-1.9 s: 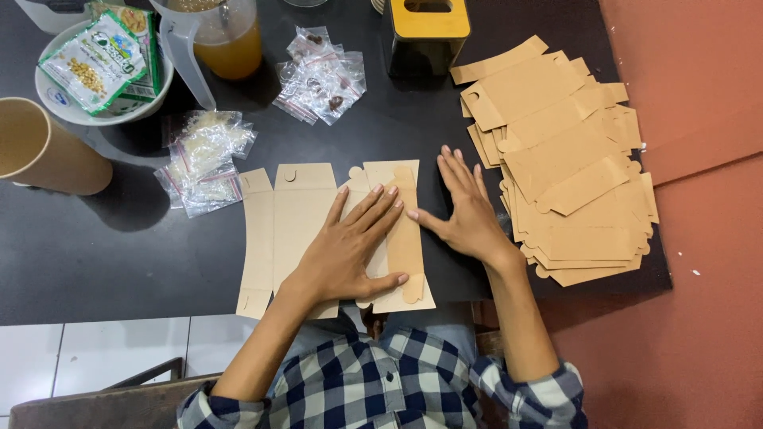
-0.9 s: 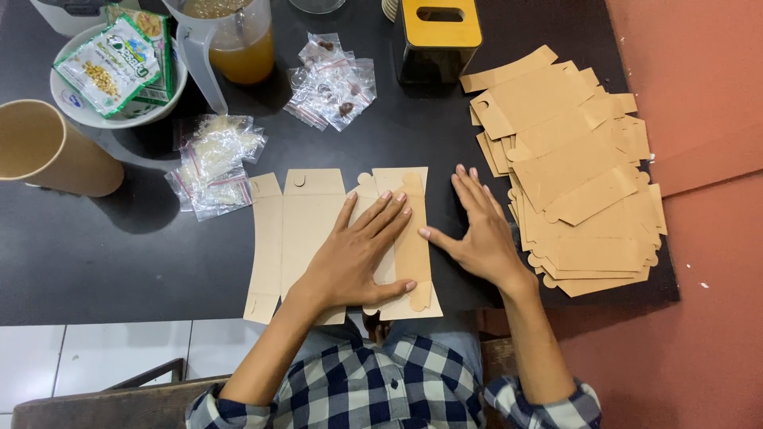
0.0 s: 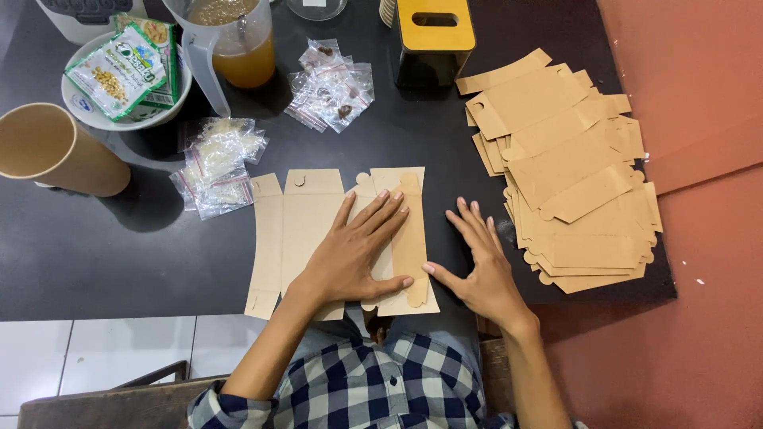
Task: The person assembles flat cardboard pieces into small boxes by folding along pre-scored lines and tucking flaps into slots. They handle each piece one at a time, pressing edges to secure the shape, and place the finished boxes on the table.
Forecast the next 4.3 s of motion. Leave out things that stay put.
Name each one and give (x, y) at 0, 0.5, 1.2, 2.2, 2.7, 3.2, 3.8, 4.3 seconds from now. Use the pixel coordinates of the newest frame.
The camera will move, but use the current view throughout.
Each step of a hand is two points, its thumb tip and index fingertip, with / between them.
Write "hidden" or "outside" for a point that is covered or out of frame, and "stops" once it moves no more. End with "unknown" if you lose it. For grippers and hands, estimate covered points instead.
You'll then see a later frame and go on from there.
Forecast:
left hand: (414, 286)/(412, 212) (415, 285)/(411, 211) (415, 286)/(411, 210) (333, 339)/(331, 264) (265, 300)/(269, 282) (322, 207)/(317, 158) (380, 264)/(373, 210) (386, 260)/(381, 213)
right hand: (424, 272)/(445, 214) (420, 251)/(444, 203) (419, 231)/(438, 189) (432, 232)/(388, 209) (442, 246)/(445, 235) (429, 235)/(431, 237) (446, 240)/(428, 236) (451, 232)/(434, 228)

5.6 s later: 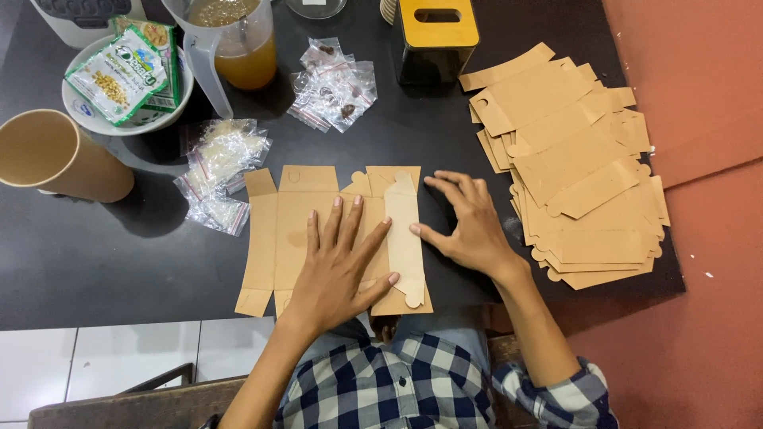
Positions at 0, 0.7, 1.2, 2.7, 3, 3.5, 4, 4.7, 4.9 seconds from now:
left hand: (399, 277)/(390, 220) (398, 278)/(389, 223) (400, 276)/(396, 222) (400, 277)/(397, 227) (400, 277)/(398, 226) (400, 276)/(396, 227) (398, 274)/(397, 227) (383, 266)/(389, 235) (361, 261)/(366, 241)
right hand: (417, 230)/(426, 182) (417, 252)/(427, 192) (416, 276)/(426, 195) (412, 256)/(425, 193) (412, 275)/(422, 199) (415, 204)/(427, 191) (416, 267)/(419, 201) (419, 229)/(394, 194) (419, 240)/(396, 235)

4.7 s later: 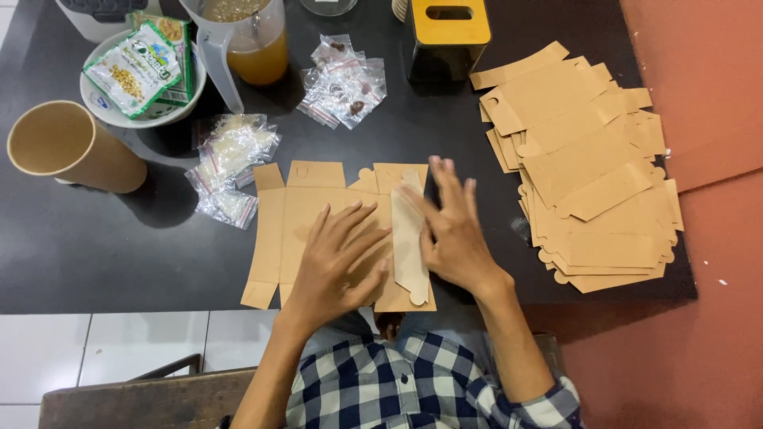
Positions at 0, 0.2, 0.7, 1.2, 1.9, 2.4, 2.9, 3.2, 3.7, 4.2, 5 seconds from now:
flat die-cut cardboard box blank: (341, 236) (341, 237) (343, 252) (398, 201) (387, 189) stops
left hand: (387, 263)/(393, 232) (365, 258)/(371, 237) (362, 281)/(364, 266) (387, 348)/(390, 326) (404, 267)/(397, 222) (430, 260)/(386, 232) (427, 276)/(392, 212) stops
right hand: (425, 227)/(400, 192) (424, 238)/(401, 233) (443, 248)/(434, 242) (487, 233)/(499, 238) (452, 262)/(456, 238) (436, 272)/(432, 262) (434, 280)/(431, 272) (431, 279)/(438, 260) (425, 256)/(436, 253) (430, 282)/(441, 268) (427, 263)/(445, 268)

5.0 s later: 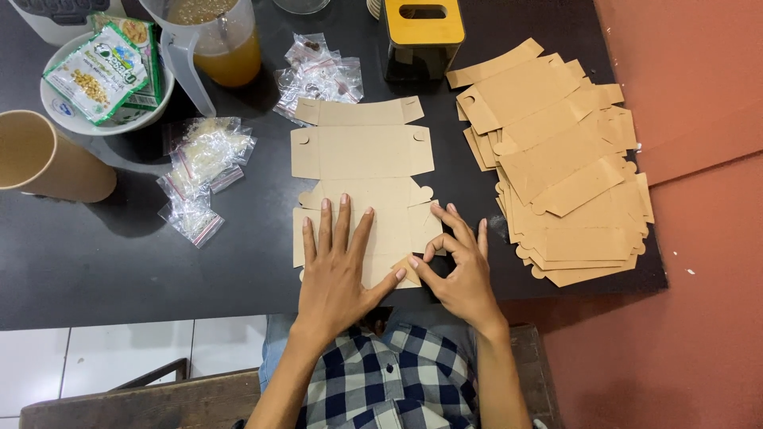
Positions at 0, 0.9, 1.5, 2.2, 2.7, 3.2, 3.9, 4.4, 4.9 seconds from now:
left hand: (408, 274)/(372, 211) (408, 273)/(372, 210) (302, 291)/(292, 274) (331, 293)/(333, 281) (338, 254)/(338, 216) (332, 278)/(343, 212) (334, 279)/(343, 213) (335, 273)/(343, 214) (340, 280)/(340, 220)
right hand: (408, 261)/(425, 265) (412, 278)/(421, 267) (412, 273)/(408, 260) (376, 284)/(336, 271) (374, 282)/(333, 265) (374, 280)/(335, 265) (372, 281)/(336, 266) stops

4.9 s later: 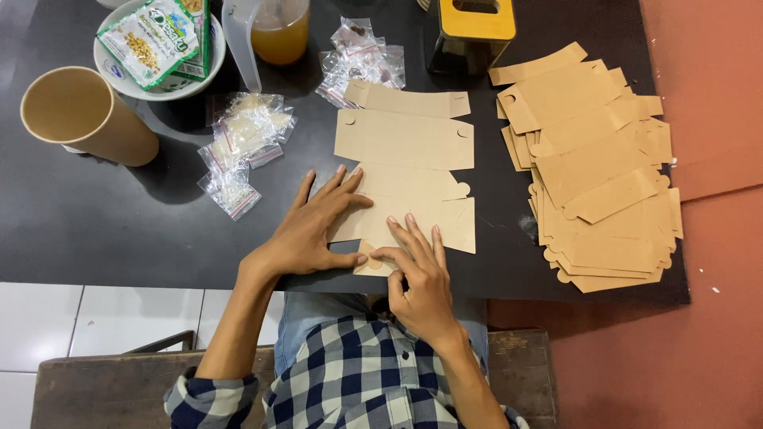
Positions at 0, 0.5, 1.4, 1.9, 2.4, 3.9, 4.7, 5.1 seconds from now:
left hand: (369, 266)/(373, 207) (369, 266)/(373, 207) (362, 247)/(376, 227) (362, 243)/(362, 236) (368, 224)/(351, 217) (429, 265)/(425, 217) (429, 266)/(431, 221) (428, 265)/(432, 221)
right hand: (401, 269)/(370, 256) (399, 269)/(371, 256) (458, 271)/(416, 239) (460, 244)/(463, 237) (445, 224)/(458, 232) (447, 224)/(460, 197) (439, 238)/(457, 198) (445, 223)/(458, 199)

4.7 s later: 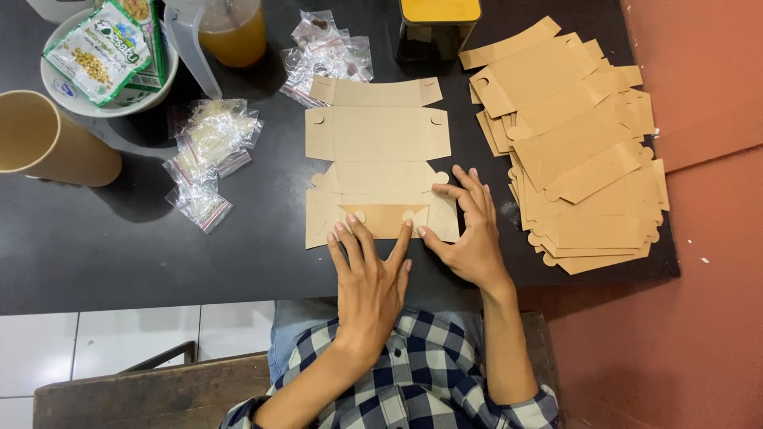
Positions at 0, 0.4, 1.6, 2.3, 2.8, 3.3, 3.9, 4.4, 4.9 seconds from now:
left hand: (410, 262)/(407, 216) (409, 261)/(408, 216) (407, 265)/(416, 219) (408, 266)/(416, 220) (390, 261)/(388, 221) (336, 230)/(339, 203) (335, 231)/(333, 197) (333, 209)/(328, 190) (337, 234)/(333, 189)
right hand: (418, 233)/(433, 190) (423, 218)/(434, 191) (426, 218)/(434, 192) (425, 226)/(432, 192) (425, 217)/(423, 192) (409, 222)/(369, 210) (401, 231)/(354, 223) stops

